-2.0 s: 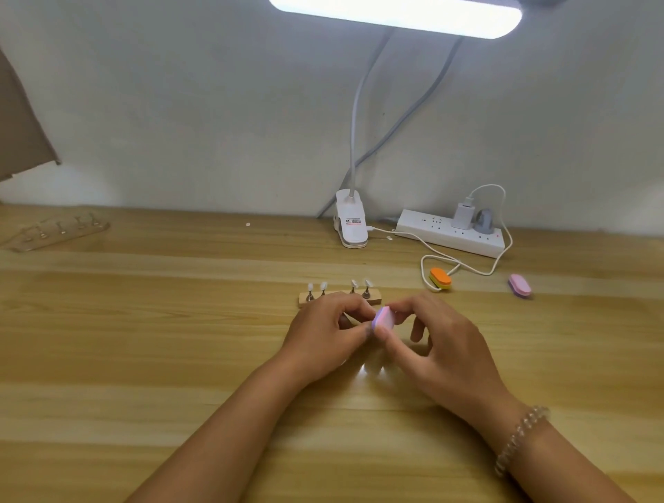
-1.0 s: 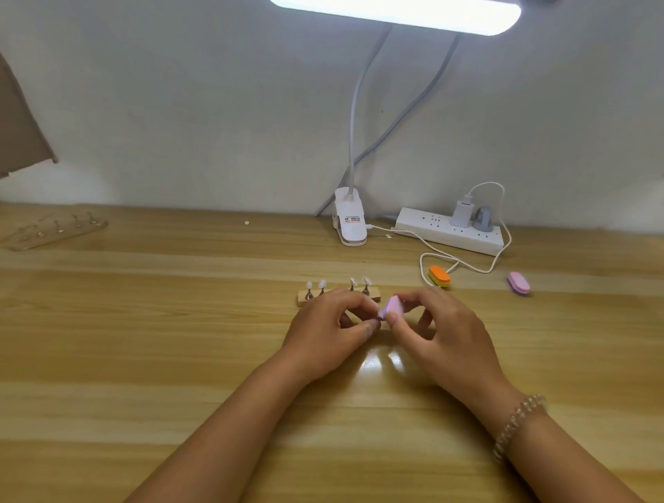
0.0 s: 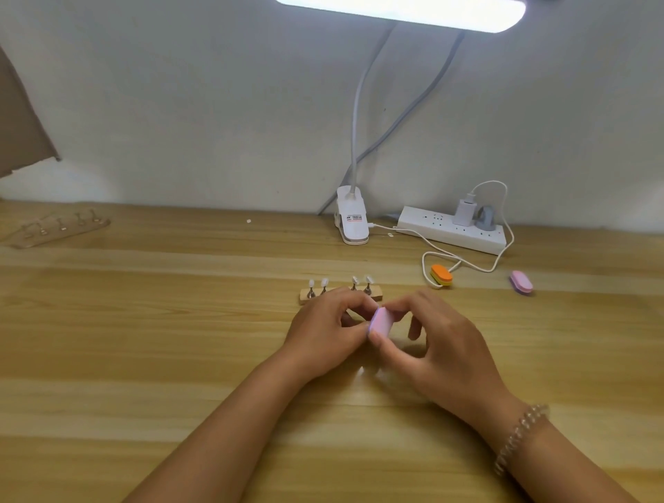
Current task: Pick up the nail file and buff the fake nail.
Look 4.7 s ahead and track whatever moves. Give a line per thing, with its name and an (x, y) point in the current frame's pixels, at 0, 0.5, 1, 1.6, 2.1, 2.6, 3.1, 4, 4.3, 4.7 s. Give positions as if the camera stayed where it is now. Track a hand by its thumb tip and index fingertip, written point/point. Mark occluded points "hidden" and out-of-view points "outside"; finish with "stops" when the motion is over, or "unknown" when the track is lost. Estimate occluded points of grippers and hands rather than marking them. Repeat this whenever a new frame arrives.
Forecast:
pink and purple nail buffer: (381, 322) (390, 310) (393, 307) (391, 308) (384, 317) (392, 310) stops
left hand: (379, 327)/(390, 321) (380, 327)/(389, 323) (376, 316)/(388, 310) (379, 316)/(392, 311) (372, 319)/(390, 307) (376, 318)/(392, 309) (376, 316)/(392, 308) (377, 316)/(390, 309) (379, 316)/(390, 308) (379, 318)/(386, 316)
right hand: (374, 335)/(384, 317) (382, 321)/(392, 311) (388, 319)/(396, 305) (386, 321)/(395, 304) (380, 328)/(383, 309) (385, 320)/(390, 303) (386, 318)/(392, 303) (388, 324)/(398, 305) (390, 322)/(396, 303) (391, 318)/(394, 301)

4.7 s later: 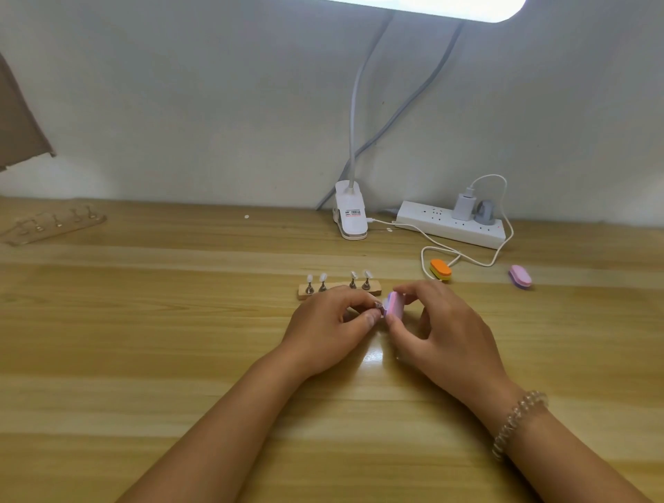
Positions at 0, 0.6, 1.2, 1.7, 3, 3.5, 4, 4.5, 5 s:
pink and purple nail buffer: (394, 305) (402, 311) (410, 316) (410, 316) (410, 316) (406, 312) (388, 309) (389, 308) (407, 288)
right hand: (390, 313)/(393, 296) (392, 313)/(382, 299) (397, 311)/(392, 302) (393, 312)/(385, 302) (388, 316)/(387, 304) (404, 325)/(393, 301) (376, 322)/(393, 307) (381, 316)/(396, 313) (400, 297)/(404, 298)

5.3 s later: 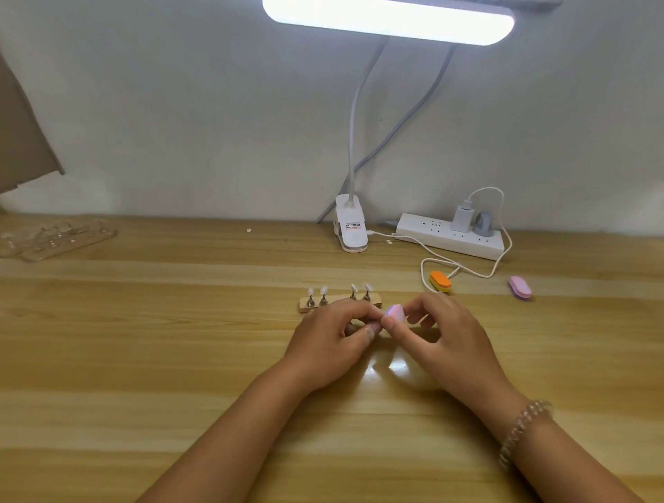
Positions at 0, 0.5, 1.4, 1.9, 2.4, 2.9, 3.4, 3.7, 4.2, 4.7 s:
pink and purple nail buffer: (394, 314) (386, 323) (404, 308) (389, 322) (393, 317) (393, 318) (390, 329) (388, 326) (388, 325) (397, 315)
right hand: (386, 320)/(402, 322) (374, 331)/(398, 330) (394, 316)/(398, 313) (379, 336)/(381, 310) (383, 327)/(385, 308) (381, 328)/(399, 314) (376, 337)/(398, 323) (373, 341)/(391, 318) (373, 340)/(395, 319) (381, 329)/(403, 314)

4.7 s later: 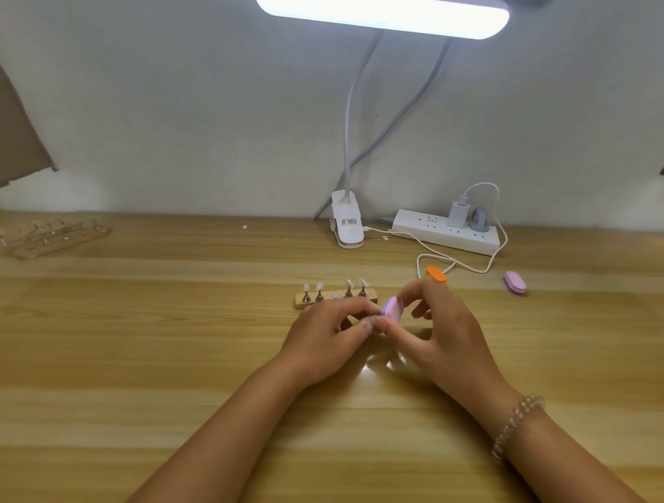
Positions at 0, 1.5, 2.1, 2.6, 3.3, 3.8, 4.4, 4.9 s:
pink and purple nail buffer: (392, 310) (379, 319) (381, 320) (392, 310) (382, 317) stops
left hand: (378, 319)/(390, 321) (369, 313)/(384, 318) (369, 308)/(379, 314) (374, 310)/(382, 318) (374, 314)/(382, 315) (373, 311)/(378, 317) (376, 323)/(384, 328) (372, 311)/(380, 318)
right hand: (376, 324)/(398, 309) (376, 337)/(387, 317) (380, 338)/(391, 316) (385, 321)/(398, 306) (379, 333)/(389, 315) (383, 340)/(389, 313) stops

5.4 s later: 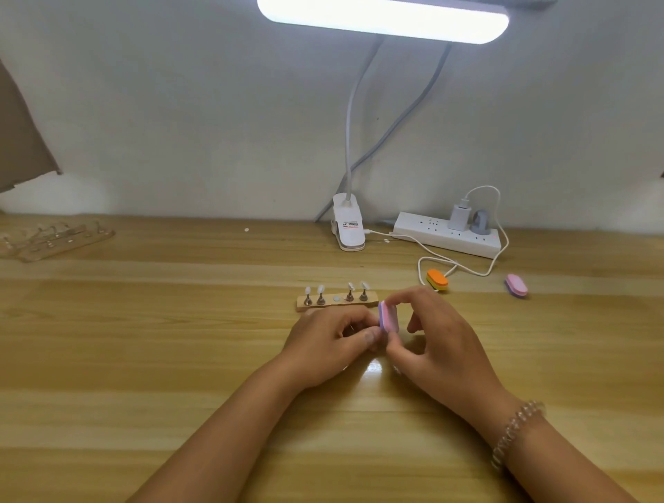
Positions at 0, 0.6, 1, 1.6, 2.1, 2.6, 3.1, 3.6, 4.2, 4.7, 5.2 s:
pink and purple nail buffer: (388, 316) (386, 318) (383, 319) (416, 331) stops
fake nail on metal stand: (378, 329) (376, 330) (374, 315) (376, 311) (379, 320) (378, 322) (379, 325) (377, 326) (377, 328) (378, 329) (386, 321)
left hand: (383, 329)/(388, 336) (379, 331)/(386, 339) (375, 317)/(383, 324) (374, 313)/(382, 316) (375, 329)/(385, 322) (373, 331)/(377, 304) (371, 330)/(379, 307) (371, 331)/(380, 305) (369, 332)/(383, 304) (375, 334)/(388, 306) (335, 311)/(316, 281)
right hand: (388, 338)/(388, 311) (386, 336)/(389, 311) (388, 342)/(387, 313) (393, 326)/(394, 313) (383, 331)/(384, 324) (382, 332)/(386, 329) (382, 332)/(386, 327) (382, 333)/(383, 328) (380, 338)/(380, 328) (382, 333)/(383, 330) (388, 328)/(393, 328)

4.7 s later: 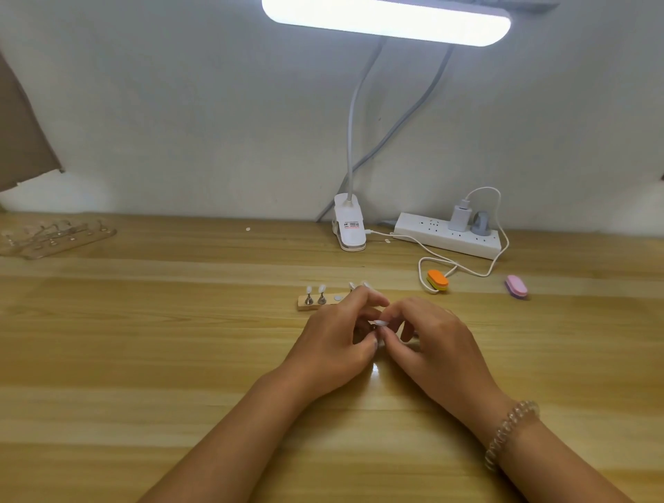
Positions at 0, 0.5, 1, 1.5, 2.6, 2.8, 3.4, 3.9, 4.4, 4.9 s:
pink and purple nail buffer: (417, 330) (417, 330) (417, 330) (417, 330) (417, 330) (417, 330) (417, 330) (431, 335) (391, 327) (384, 332)
fake nail on metal stand: (379, 329) (387, 321) (386, 325) (385, 326) (381, 323) (380, 323) (352, 299) (354, 294) stops
fake nail on metal stand: (352, 285) (352, 285) (401, 321) (398, 318) (394, 315) (394, 317) (388, 314) (383, 324) (374, 329) (369, 334)
wooden nail stand base: (334, 300) (340, 303) (381, 334) (378, 333) (382, 330) (381, 331) (356, 307) stops
left hand: (376, 333)/(389, 305) (336, 310)/(318, 280) (382, 343)/(376, 317) (382, 343)/(376, 319) (379, 340)/(375, 317) (377, 340)/(373, 316) (356, 308)/(346, 285) (380, 328)/(382, 329) (376, 326)/(388, 328) (377, 330)/(384, 334)
right hand: (382, 332)/(383, 329) (389, 327)/(394, 327) (389, 329)/(392, 326) (387, 321)/(388, 323) (400, 323)/(393, 300) (397, 321)/(391, 309) (392, 321)/(390, 309) (423, 326)/(428, 319) (381, 331)/(386, 320) (375, 335)/(389, 329)

